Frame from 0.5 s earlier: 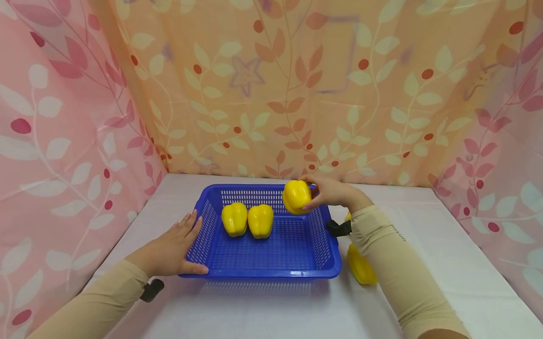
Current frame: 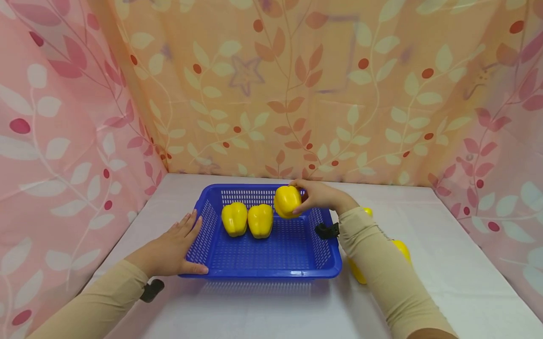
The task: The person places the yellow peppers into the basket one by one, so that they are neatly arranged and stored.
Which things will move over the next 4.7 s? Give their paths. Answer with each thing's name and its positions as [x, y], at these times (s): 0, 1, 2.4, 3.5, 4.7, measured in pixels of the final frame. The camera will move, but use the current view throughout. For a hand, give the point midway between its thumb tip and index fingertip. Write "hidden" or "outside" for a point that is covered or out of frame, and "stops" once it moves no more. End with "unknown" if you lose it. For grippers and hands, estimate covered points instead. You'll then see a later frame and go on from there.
yellow bell pepper: [288, 202] [284, 207] [285, 217] stops
right hand: [289, 202] [285, 207] [283, 217] [284, 213] [300, 197]

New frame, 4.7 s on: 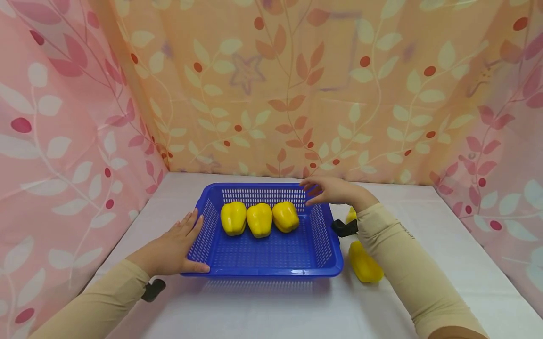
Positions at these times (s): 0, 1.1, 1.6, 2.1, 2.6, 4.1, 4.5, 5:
yellow bell pepper: [398, 257] [398, 257] [398, 257] [398, 257] [398, 257] [395, 254] [396, 252] [396, 243]
right hand: [302, 196] [354, 208] [379, 225] [394, 241] [397, 249] [396, 253] [398, 252] [401, 241]

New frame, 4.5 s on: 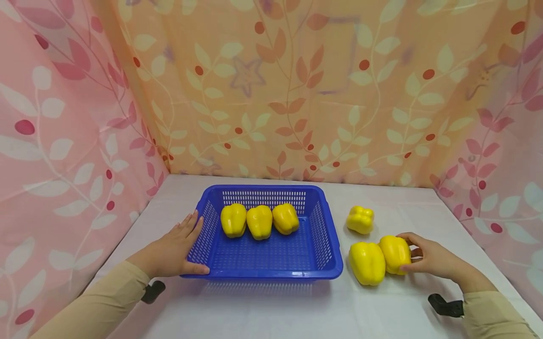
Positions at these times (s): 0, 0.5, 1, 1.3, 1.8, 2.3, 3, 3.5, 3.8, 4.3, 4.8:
yellow bell pepper: [395, 254] [395, 244] [387, 226] [372, 215] [344, 203] [316, 203] [287, 213] [270, 221] [261, 226] [253, 235] [251, 240]
right hand: [398, 254] [401, 243] [391, 227] [377, 216] [349, 202] [319, 203] [290, 212] [272, 221] [263, 226] [254, 234] [250, 238]

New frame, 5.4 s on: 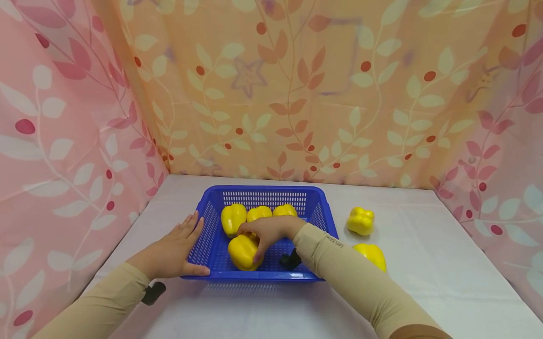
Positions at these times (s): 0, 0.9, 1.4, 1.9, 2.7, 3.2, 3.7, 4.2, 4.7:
right hand: [242, 251] [246, 256] [248, 253] [245, 250] [248, 238] [262, 227] [277, 220] [297, 216] [323, 215]

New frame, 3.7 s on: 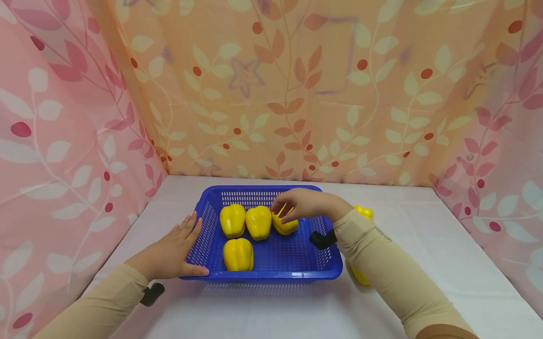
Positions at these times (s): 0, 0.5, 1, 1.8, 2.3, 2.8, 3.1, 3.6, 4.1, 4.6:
yellow bell pepper: [359, 273] [359, 273] [359, 273] [359, 273] [359, 273] [366, 264] [363, 262] [362, 263] [362, 262] [364, 253]
right hand: [275, 220] [295, 216] [321, 214] [362, 236] [369, 250] [373, 253] [372, 251] [371, 258] [368, 258] [369, 251]

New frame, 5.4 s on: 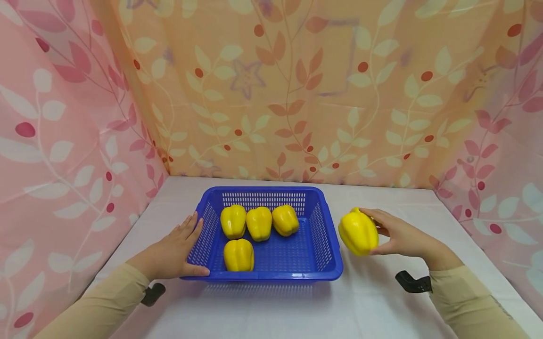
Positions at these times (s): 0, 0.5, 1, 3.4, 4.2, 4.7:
yellow bell pepper: [358, 232] [346, 223] [320, 219] [272, 251] [269, 254] [266, 252]
right hand: [363, 231] [351, 221] [323, 217] [270, 251] stops

